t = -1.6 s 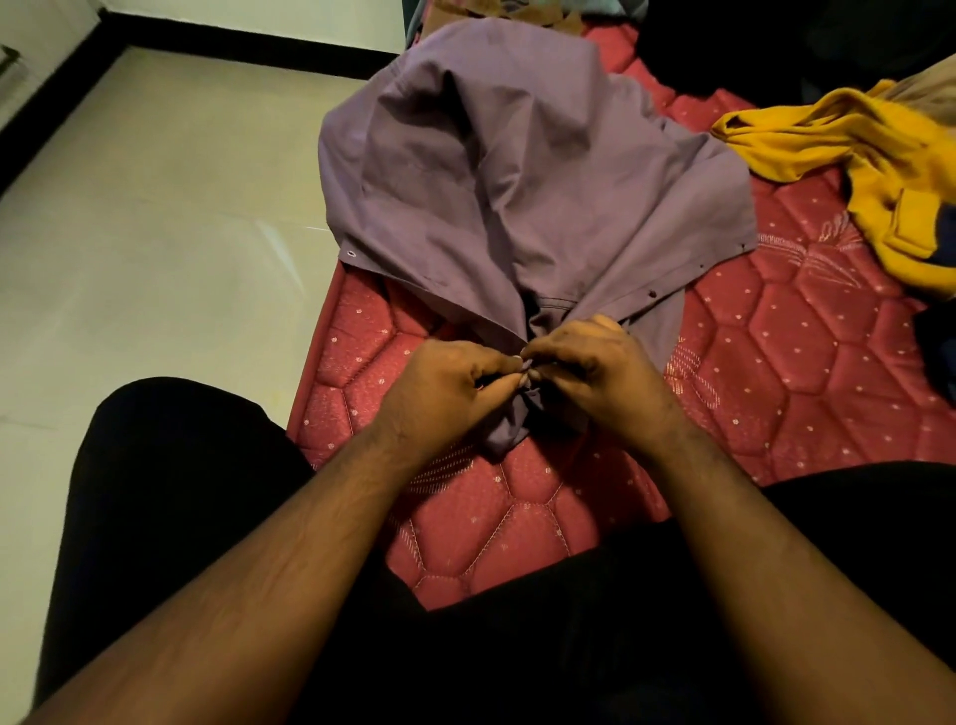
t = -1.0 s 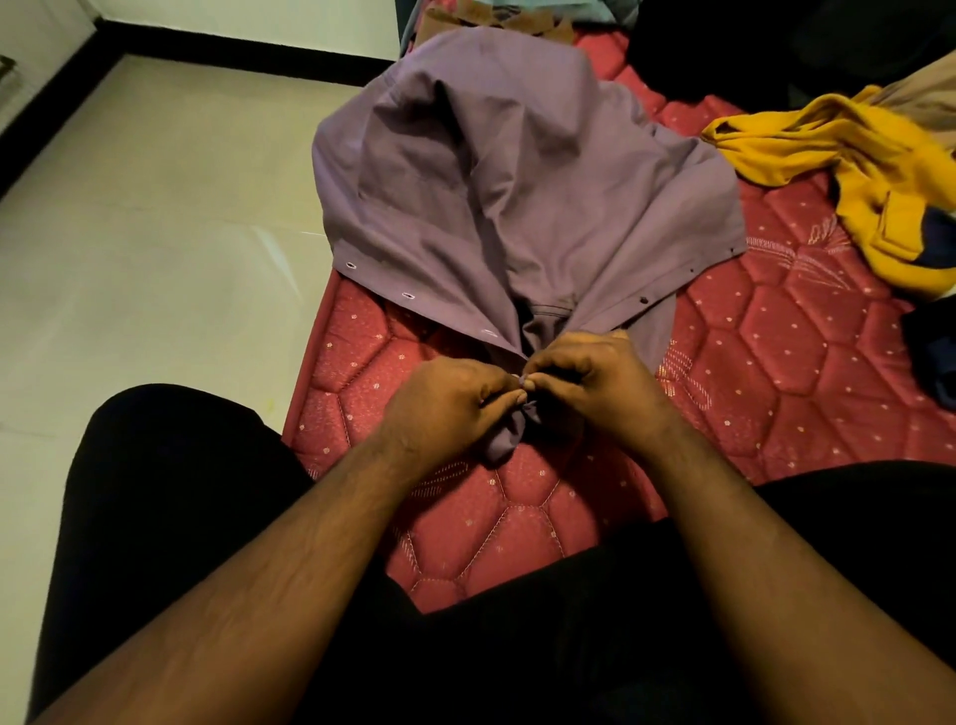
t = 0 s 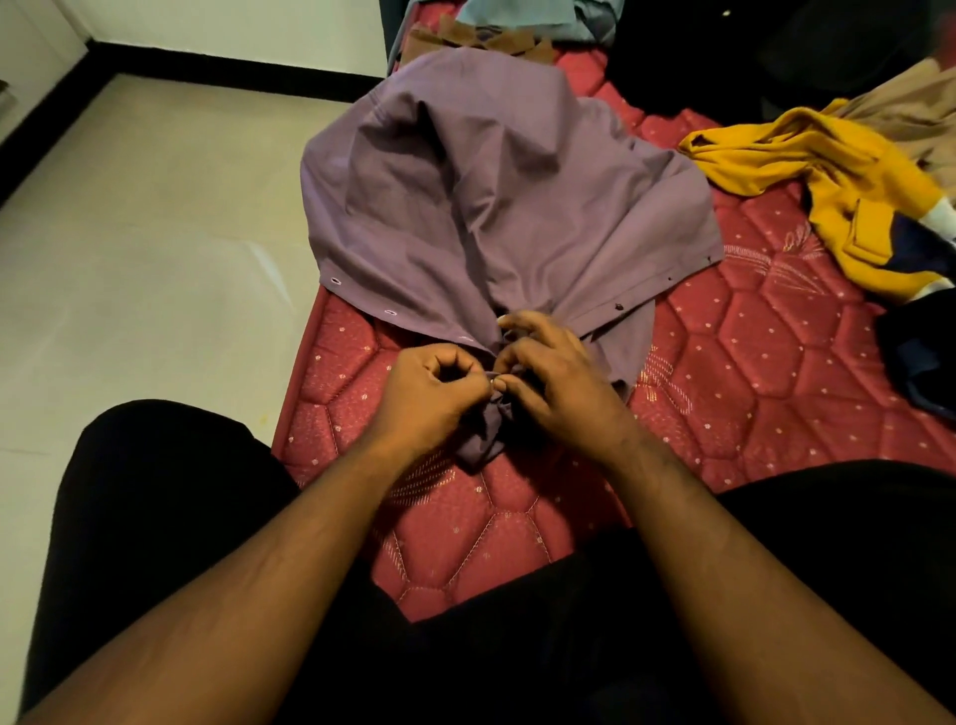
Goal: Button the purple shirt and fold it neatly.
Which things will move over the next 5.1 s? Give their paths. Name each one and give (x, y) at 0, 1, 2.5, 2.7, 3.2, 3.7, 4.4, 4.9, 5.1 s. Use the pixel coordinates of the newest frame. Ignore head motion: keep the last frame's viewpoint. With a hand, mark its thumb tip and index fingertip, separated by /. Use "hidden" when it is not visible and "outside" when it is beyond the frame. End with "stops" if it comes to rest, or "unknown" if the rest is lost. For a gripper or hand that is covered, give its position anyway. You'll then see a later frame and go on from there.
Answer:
purple button-up shirt: (500, 235) (502, 189) (578, 255) (566, 284) (579, 283) (515, 318) (541, 298) (598, 331) (602, 366)
left hand: (485, 382)/(485, 388) (538, 332)/(518, 253) (595, 391)/(674, 340) (496, 393)/(522, 305) (435, 391)/(469, 330) (421, 391)/(407, 306) (412, 381)/(390, 289) (472, 418)/(466, 420) (471, 435)/(469, 434)
right hand: (496, 379)/(499, 371) (570, 335)/(591, 318) (657, 375)/(646, 336) (648, 376)/(641, 356) (867, 291)/(858, 279) (541, 281)/(521, 268) (716, 159)/(702, 97) (623, 376)/(638, 373) (598, 353)/(605, 329)

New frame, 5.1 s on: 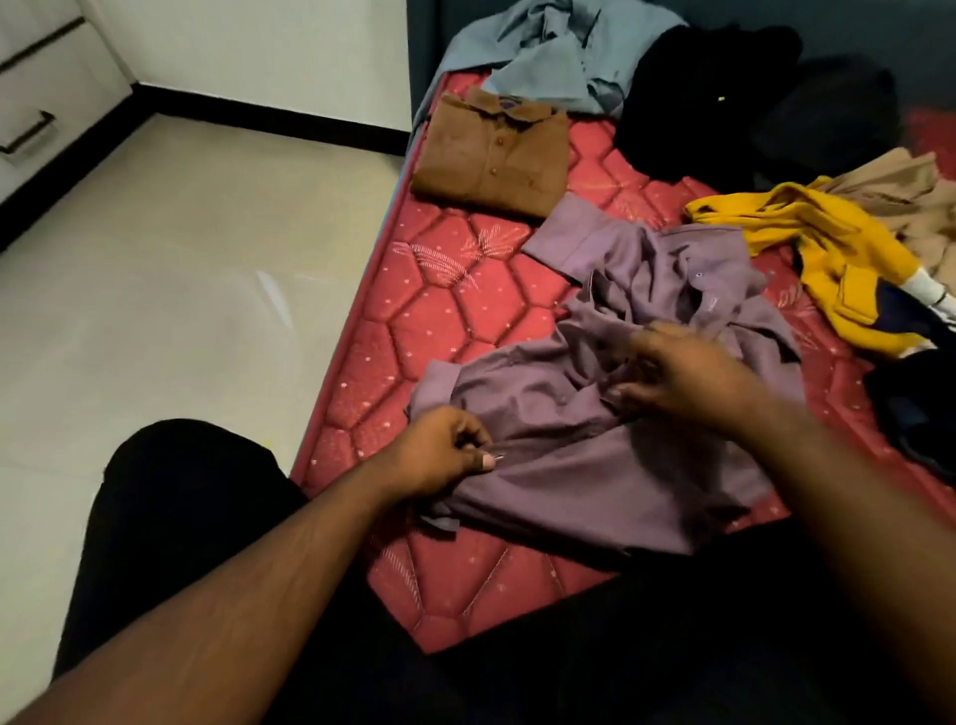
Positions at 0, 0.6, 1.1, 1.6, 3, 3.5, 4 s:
purple button-up shirt: (620, 404) (633, 389) (637, 378) (633, 379) (638, 383) (629, 378) (628, 377)
left hand: (492, 464)/(490, 464) (480, 425)/(486, 428) (497, 429)/(495, 431) (506, 450)/(511, 438) (486, 449)/(483, 456) (450, 463)/(462, 461) (537, 407)/(542, 411)
right hand: (615, 391)/(621, 369) (511, 498)/(506, 484) (522, 432)/(521, 438) (516, 441)/(509, 425) (506, 448)/(512, 436) (546, 439)/(542, 432) (554, 437)/(552, 436)

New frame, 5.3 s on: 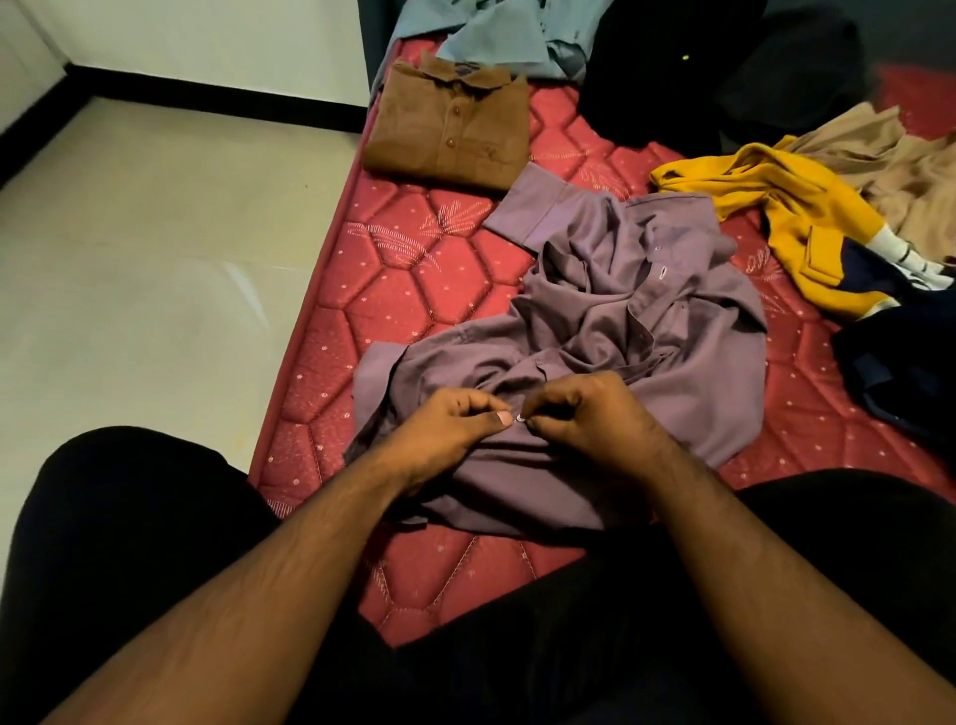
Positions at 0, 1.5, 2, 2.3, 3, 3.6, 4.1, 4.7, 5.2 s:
purple button-up shirt: (590, 356) (539, 361) (535, 354) (533, 358) (534, 359) (534, 360) (534, 361) (518, 367) (517, 365)
left hand: (505, 416)/(513, 420) (388, 429)/(396, 417) (488, 386)/(486, 381) (499, 394)/(504, 381) (502, 404)/(511, 389) (502, 409)/(507, 392) (500, 420)/(508, 406) (465, 413)/(440, 407) (497, 386)/(481, 386)
right hand: (534, 424)/(521, 419) (533, 412)/(548, 395) (517, 416)/(517, 409) (525, 398)/(521, 395) (521, 409)/(519, 405) (513, 405)/(506, 394) (513, 404)/(523, 404) (530, 424)/(535, 408) (526, 391)/(515, 386)

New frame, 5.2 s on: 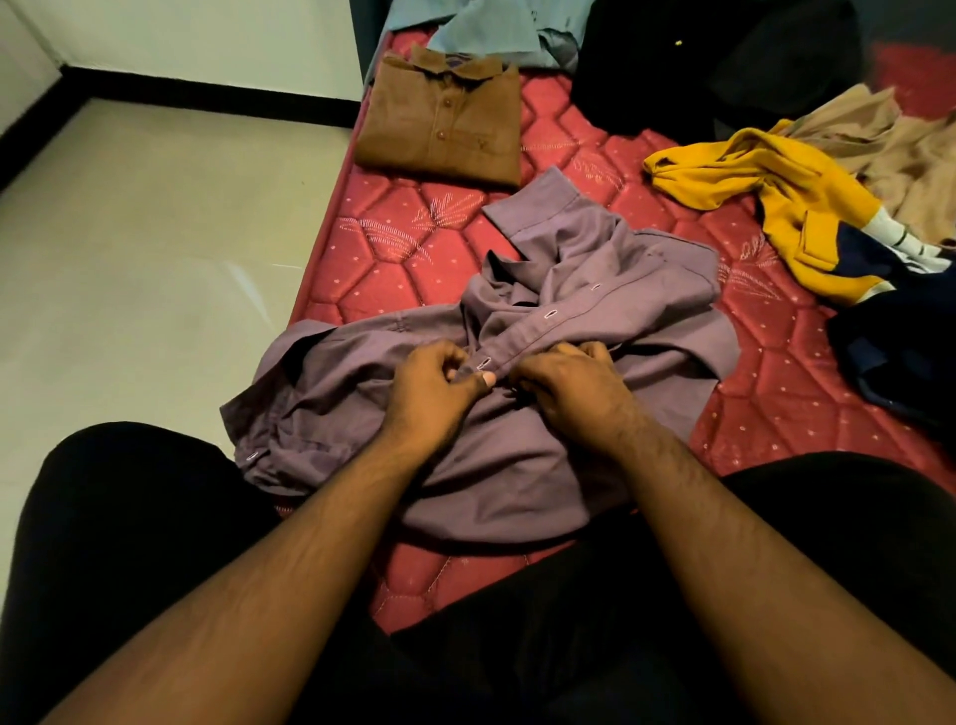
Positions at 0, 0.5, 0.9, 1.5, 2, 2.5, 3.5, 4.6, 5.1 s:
purple button-up shirt: (508, 356) (504, 352) (504, 351) (506, 351) (506, 349) (496, 367) (492, 378) (496, 370) (493, 387)
left hand: (489, 377)/(473, 377) (483, 381)/(488, 378) (490, 393)/(501, 393) (489, 410)/(495, 419) (491, 400)/(472, 428) (418, 423)/(450, 399) (495, 371)/(509, 370) (508, 387)/(514, 366) (430, 413)/(449, 405)
right hand: (518, 381)/(507, 377) (509, 380)/(505, 378) (504, 385)/(501, 387) (502, 401)/(483, 363) (504, 383)/(520, 381) (531, 388)/(550, 372) (525, 384)/(524, 385) (521, 375)/(519, 373) (565, 413)/(556, 403)

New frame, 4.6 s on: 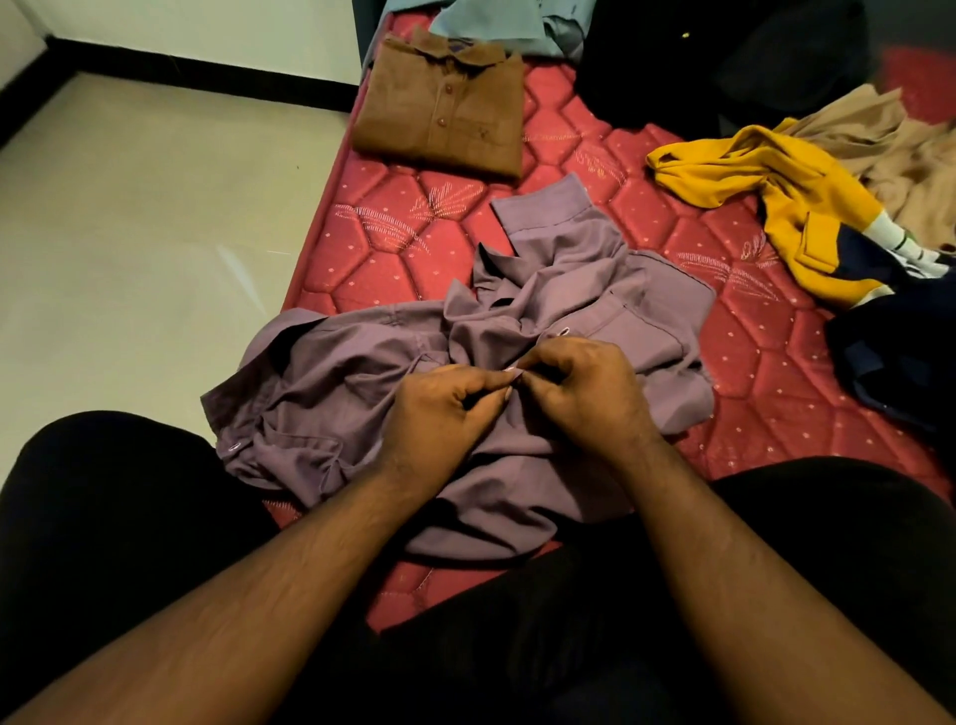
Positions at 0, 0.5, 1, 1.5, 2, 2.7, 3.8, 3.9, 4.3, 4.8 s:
purple button-up shirt: (493, 366) (489, 383) (502, 384) (493, 373) (491, 373) (489, 375) (483, 377) stops
left hand: (504, 384)/(510, 363) (423, 408)/(443, 400) (535, 374)/(523, 378) (520, 369)/(536, 351) (525, 377)/(534, 352) (523, 380)/(538, 361) (458, 382)/(474, 374) (456, 380)/(472, 371) (463, 382)/(469, 374) (479, 402)/(486, 375)
right hand: (518, 372)/(516, 369) (561, 411)/(552, 401) (558, 437)/(562, 433) (551, 360)/(538, 355) (543, 370)/(531, 365) (552, 370)/(556, 376) (493, 406)/(485, 403) (487, 398)/(482, 393) (493, 375)/(487, 368) (490, 377)/(507, 392)

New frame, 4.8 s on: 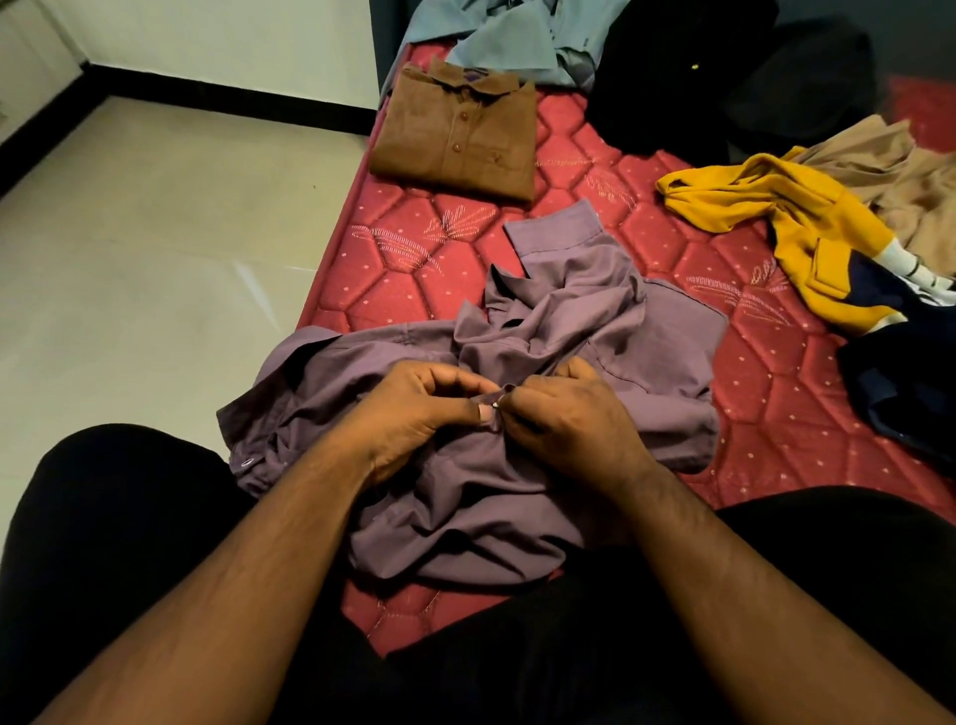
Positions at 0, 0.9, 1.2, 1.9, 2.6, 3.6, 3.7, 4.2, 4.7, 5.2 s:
purple button-up shirt: (493, 396) (493, 397) (500, 398) (586, 112) (532, 280) (532, 287) (534, 287) (581, 300) (561, 198) (533, 10)
left hand: (490, 422)/(498, 395) (511, 418)/(522, 401) (486, 394)/(478, 421) outside (466, 338)/(474, 327) (449, 267)/(444, 269) (442, 266)/(424, 267) (519, 180)/(520, 175) outside outside
right hand: (502, 398)/(519, 413) (529, 398)/(548, 411) (553, 425)/(547, 427) outside (619, 368)/(606, 337) (628, 324)/(620, 330) (635, 326)/(637, 335) (622, 354)/(615, 311) (610, 99)/(606, 104) outside

